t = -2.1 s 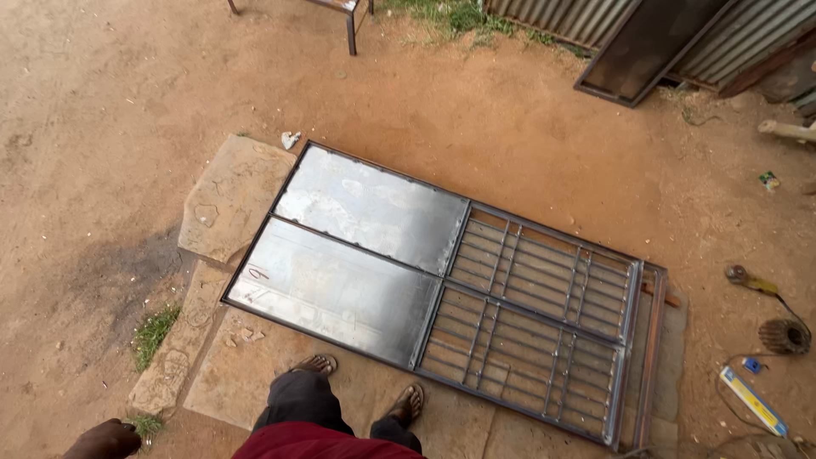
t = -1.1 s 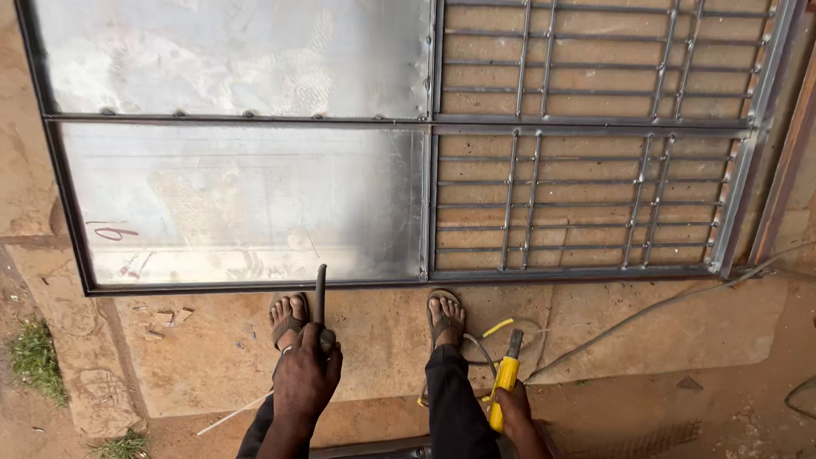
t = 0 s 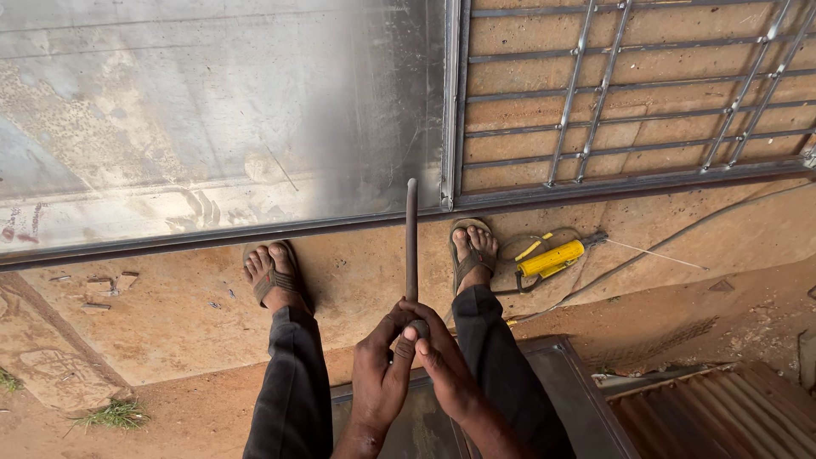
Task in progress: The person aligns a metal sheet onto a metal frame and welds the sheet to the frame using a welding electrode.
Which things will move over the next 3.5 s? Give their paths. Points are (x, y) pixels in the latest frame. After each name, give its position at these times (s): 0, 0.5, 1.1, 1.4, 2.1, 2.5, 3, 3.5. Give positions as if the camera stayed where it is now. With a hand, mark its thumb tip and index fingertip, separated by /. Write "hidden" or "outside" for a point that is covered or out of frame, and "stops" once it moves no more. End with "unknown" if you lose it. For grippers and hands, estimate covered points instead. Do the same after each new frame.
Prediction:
metal chipping hammer: (412, 268) (337, 258) (271, 321) (231, 331) (200, 327) (194, 322) (171, 327) (171, 320)
thin loose welding rod: hidden hidden (434, 338) (388, 315) (68, 241) (61, 251) (143, 336) (187, 330)
left hand: (421, 325)/(411, 306) (332, 308)/(330, 302) (298, 345)/(293, 350) (262, 351)/(259, 361) (217, 342)/(217, 342) (212, 341)/(211, 341) (186, 343)/(189, 347) (196, 346)/(187, 351)
right hand: (420, 337)/(407, 300) (373, 365)/(366, 374) (423, 335)/(422, 323) (379, 321)/(383, 316) (45, 246)/(39, 231) (41, 250)/(49, 239) (103, 295)/(116, 296) (199, 166)/(192, 113)

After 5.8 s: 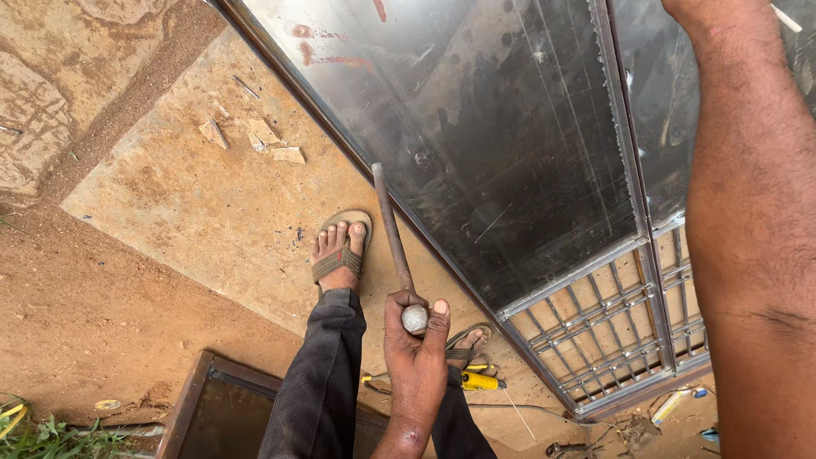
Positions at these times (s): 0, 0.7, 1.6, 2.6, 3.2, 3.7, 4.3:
metal chipping hammer: (398, 252) (412, 245) (502, 318) (530, 313) (528, 309) (529, 304) (531, 289)
thin loose welding rod: hidden (707, 91) (514, 360) (541, 327) (544, 318) (536, 313) (542, 306)
left hand: (443, 303)/(430, 310) (460, 304)/(443, 307) (517, 364)/(500, 362) (529, 355)/(513, 353) (526, 353)/(511, 351) (527, 348)/(511, 347) (529, 335)/(515, 335)

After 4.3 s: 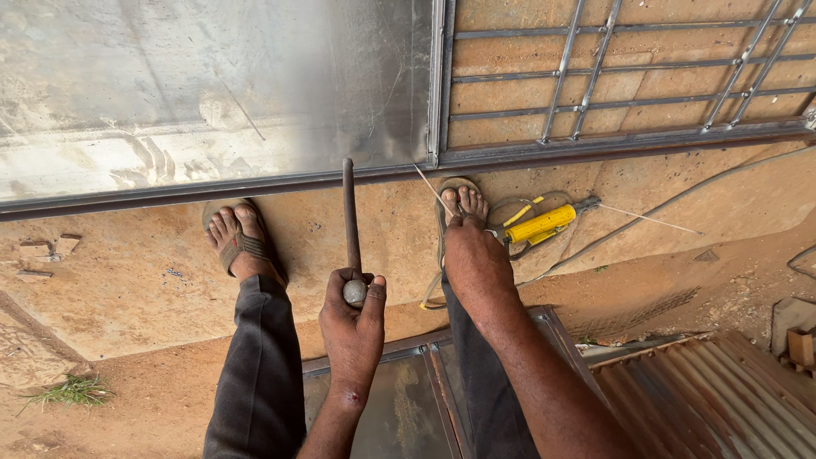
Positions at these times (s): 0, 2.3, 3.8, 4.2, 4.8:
metal chipping hammer: (352, 235) hidden outside outside outside
yellow electrode holder with electrode: (543, 224) (599, 230) (408, 73) (409, 66) (417, 69)
thin loose welding rod: (453, 213) (320, 176) stops
left hand: (380, 280)/(371, 286) outside outside outside outside
right hand: (458, 245)/(460, 222) (565, 237)/(579, 236) (369, 142)/(424, 89) (373, 137)/(428, 78) (374, 133)/(426, 86)

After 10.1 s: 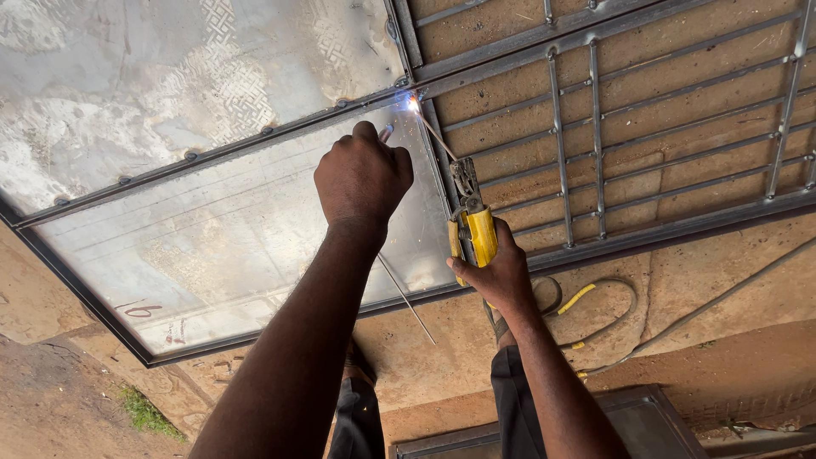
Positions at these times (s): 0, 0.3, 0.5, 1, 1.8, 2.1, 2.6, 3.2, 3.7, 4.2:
metal chipping hammer: (381, 139) (382, 141) (381, 143) (343, 169) hidden hidden hidden (93, 256) stops
yellow electrode holder with electrode: (476, 235) (510, 269) (527, 319) (531, 332) (590, 357) (358, 312) (171, 237) (203, 245) stops
left hand: (389, 151)/(372, 155) (389, 154)/(374, 153) (389, 150)/(375, 153) (349, 210)/(340, 148) (129, 297)/(120, 298) (118, 296)/(116, 294) (105, 282)/(113, 281) (97, 263)/(88, 257) stops
right hand: (449, 261)/(477, 223) (478, 293)/(504, 251) (499, 338)/(522, 293) (507, 353)/(524, 309) (570, 388)/(579, 322) (351, 348)/(354, 275) (187, 264)/(155, 217) (211, 274)/(196, 223) stops

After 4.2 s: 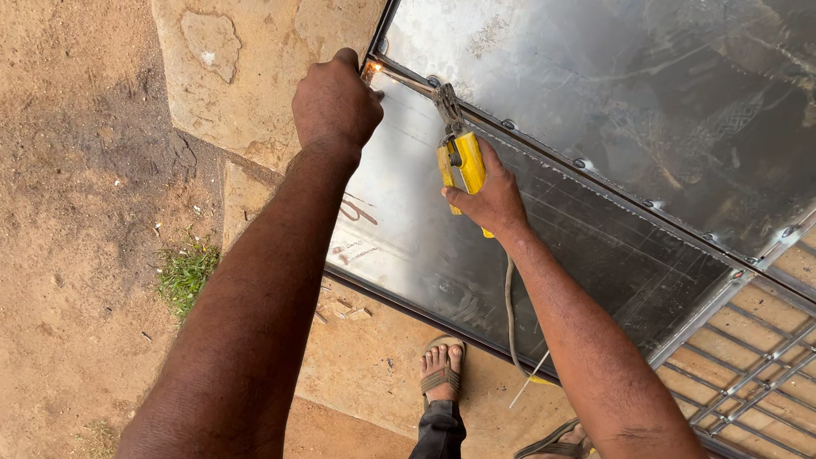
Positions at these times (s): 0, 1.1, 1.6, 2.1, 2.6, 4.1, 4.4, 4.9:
metal chipping hammer: (365, 84) (367, 82) (369, 83) (366, 85) (365, 84) (364, 85) (370, 84) (280, 80)
yellow electrode holder with electrode: (463, 159) (466, 152) (466, 151) (462, 151) (465, 147) (466, 141) (523, 233) outside
left hand: (374, 95)/(351, 79) (374, 93)/(353, 81) (360, 87)/(353, 76) (368, 96)/(352, 82) (363, 93)/(348, 81) (372, 91)/(349, 83) (372, 91)/(357, 81) (279, 118)/(265, 110)
right hand: (446, 193)/(473, 138) (449, 184)/(475, 129) (449, 184)/(475, 127) (447, 185)/(471, 124) (450, 181)/(475, 122) (452, 174)/(476, 117) (502, 261)/(525, 203) outside

